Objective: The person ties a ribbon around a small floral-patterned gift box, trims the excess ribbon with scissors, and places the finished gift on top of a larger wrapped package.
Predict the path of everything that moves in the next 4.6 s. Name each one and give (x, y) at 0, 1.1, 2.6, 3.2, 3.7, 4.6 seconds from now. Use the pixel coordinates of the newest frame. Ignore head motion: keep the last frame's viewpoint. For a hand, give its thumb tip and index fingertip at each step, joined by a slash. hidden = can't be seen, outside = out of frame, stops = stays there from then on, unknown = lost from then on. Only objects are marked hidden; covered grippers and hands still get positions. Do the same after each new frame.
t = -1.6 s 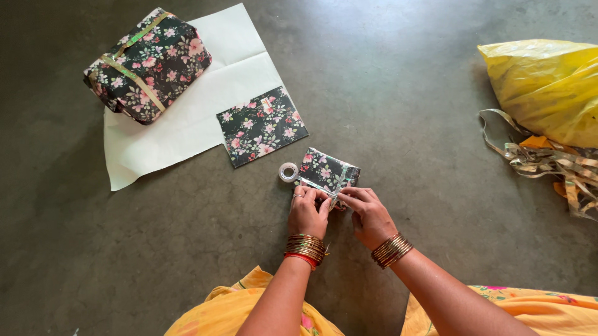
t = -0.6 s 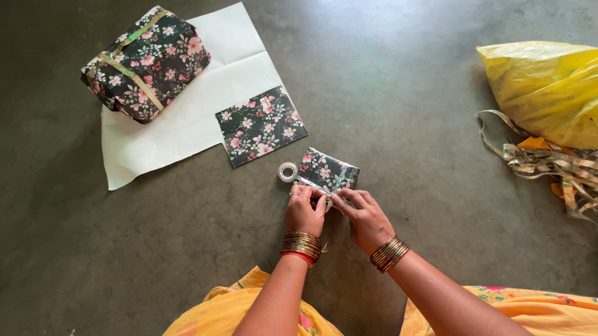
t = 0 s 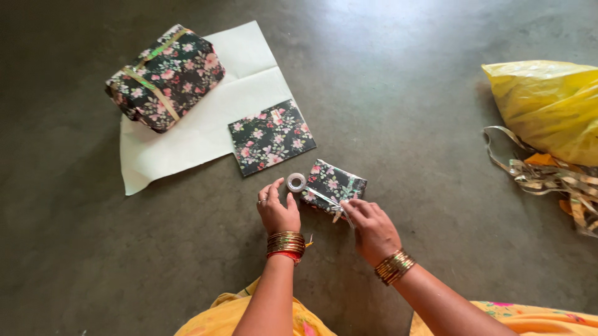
roll of clear tape: (296, 182) (306, 170) (330, 199) (342, 199) (346, 190) (334, 196)
left hand: (290, 194)/(281, 179) (310, 179)/(305, 156) (340, 203)/(330, 197) (346, 213)/(347, 189) (334, 195)/(339, 186) (335, 199)/(337, 183)
right hand: (360, 224)/(341, 199) (371, 194)/(360, 181) (365, 195)/(359, 196) (372, 191)/(367, 193) (364, 195)/(359, 197) (358, 200)/(355, 200)

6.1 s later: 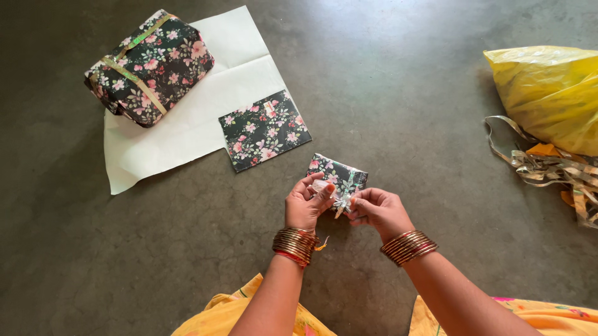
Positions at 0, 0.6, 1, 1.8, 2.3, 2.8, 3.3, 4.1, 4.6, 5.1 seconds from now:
roll of clear tape: (322, 189) (328, 189) (327, 192) (333, 192) (333, 193) (333, 194) (331, 193) (329, 194) stops
left hand: (331, 185)/(323, 173) (347, 197)/(333, 171) (342, 198)/(330, 169) (343, 197)/(335, 166) (341, 199)/(334, 165) (341, 198)/(335, 166) (340, 202)/(331, 163) (337, 204)/(330, 169) (331, 199)/(325, 169) (328, 207)/(332, 181)
right hand: (355, 198)/(353, 200) (352, 206)/(353, 209) (355, 204)/(355, 207) (351, 204)/(356, 207) (360, 218)/(344, 199) (362, 224)/(346, 202) (363, 225)/(346, 203) (429, 165)/(418, 149) (522, 156)/(521, 151) (548, 161)/(542, 159)

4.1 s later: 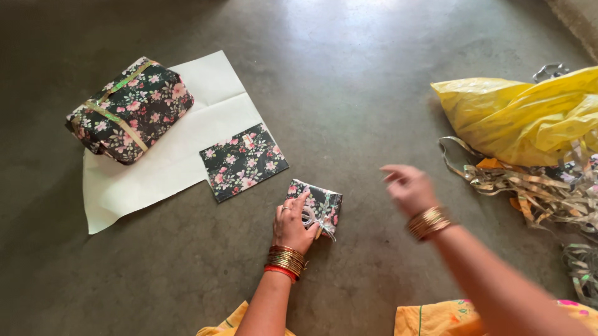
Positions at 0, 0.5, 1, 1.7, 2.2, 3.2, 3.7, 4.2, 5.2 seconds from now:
roll of clear tape: (307, 217) (306, 216) (306, 216) (308, 214) (306, 214) (307, 210) (302, 204) stops
small metal scissors: hidden hidden hidden (480, 166) (407, 163) (329, 236) (329, 236) (333, 207) (323, 210)
left hand: (316, 225)/(307, 192) (309, 221)/(302, 193) (307, 228)/(309, 203) (312, 223)/(305, 207) (311, 222)/(304, 209) (315, 219)/(305, 195) (309, 212)/(296, 189) stops
right hand: (394, 183)/(384, 169) (476, 170)/(474, 166) (497, 173)/(493, 172) (484, 175)/(490, 168) (406, 175)/(408, 167) (343, 242)/(324, 229) (339, 244)/(323, 229) (342, 221)/(336, 203) (334, 215)/(328, 208)

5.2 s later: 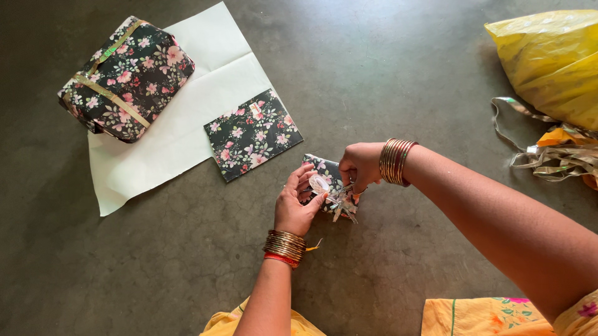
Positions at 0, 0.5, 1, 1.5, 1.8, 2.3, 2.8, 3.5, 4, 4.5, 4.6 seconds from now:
small floral gift box with silver ribbon: (330, 184) (330, 184) (330, 184) (330, 184) (330, 184) (331, 191) (343, 220) (368, 281) (361, 282) (356, 278) (355, 277)
roll of clear tape: (320, 184) (319, 185) (316, 181) (315, 183) (312, 184) (270, 194) (268, 230) stops
small metal scissors: (346, 189) (360, 184) (402, 170) stops
left hand: (326, 195)/(312, 166) (327, 195)/(312, 167) (323, 191)/(308, 164) (321, 190)/(306, 164) (319, 190)/(304, 165) (281, 196)/(260, 183) (335, 244)/(326, 219) (332, 268)/(334, 255) (330, 268)/(331, 256) (334, 260)/(333, 246) (333, 259)/(333, 245)
right hand: (357, 197)/(351, 188) (371, 196)/(364, 184) (381, 195)/(358, 183) (358, 214)/(332, 196) (362, 216)/(329, 195) (347, 230)/(345, 166) (378, 214)/(365, 187) (409, 264)/(391, 249) (392, 288)/(399, 281) (382, 289)/(391, 281) (382, 287)/(390, 280)

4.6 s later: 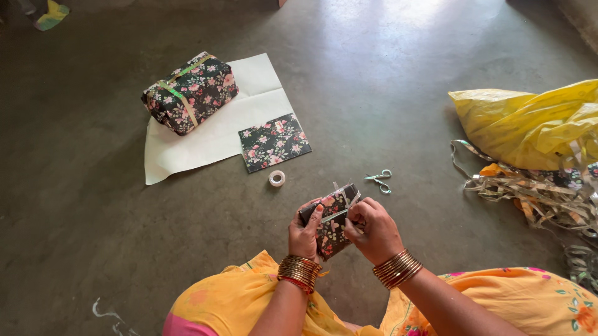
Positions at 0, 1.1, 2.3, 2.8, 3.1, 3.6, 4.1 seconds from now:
small floral gift box with silver ribbon: (332, 220) (337, 222) (336, 195) (349, 191) (338, 197) (339, 205) (342, 204)
left hand: (318, 207)/(319, 202) (310, 203)/(316, 202) (310, 202)/(323, 193) (322, 205)/(324, 189) (310, 202)/(313, 191) (314, 200)/(304, 194) (317, 200)/(309, 196)
right hand: (348, 222)/(354, 218) (365, 203)/(359, 202) (366, 201)/(362, 194) (364, 210)/(370, 188) (370, 200)/(373, 188) (365, 200)/(361, 190) (366, 200)/(363, 191)

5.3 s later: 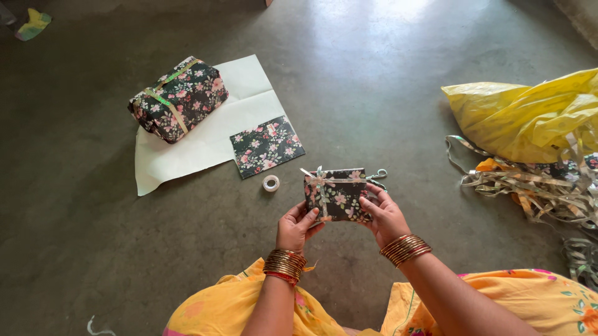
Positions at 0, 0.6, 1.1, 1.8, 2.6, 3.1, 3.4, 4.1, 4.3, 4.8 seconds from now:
small floral gift box with silver ribbon: (336, 195) (329, 189) (335, 190) (328, 187) (331, 188) (325, 200) (326, 204) (316, 193) (277, 176) (211, 171)
left hand: (316, 209)/(315, 199) (311, 205)/(301, 188) (310, 205)/(306, 189) (297, 199)/(295, 187) (296, 195)/(292, 175) (302, 198)/(296, 180) (301, 196)/(299, 180) (292, 187)/(301, 184) (260, 178)/(262, 171) (194, 187)/(200, 182)
right hand: (363, 196)/(362, 183) (346, 206)/(357, 177) (362, 197)/(358, 189) (359, 198)/(360, 181) (355, 207)/(353, 189) (360, 195)/(357, 184) (351, 205)/(346, 191) (341, 195)/(337, 183) (306, 170)/(302, 164) (242, 121)/(226, 76)

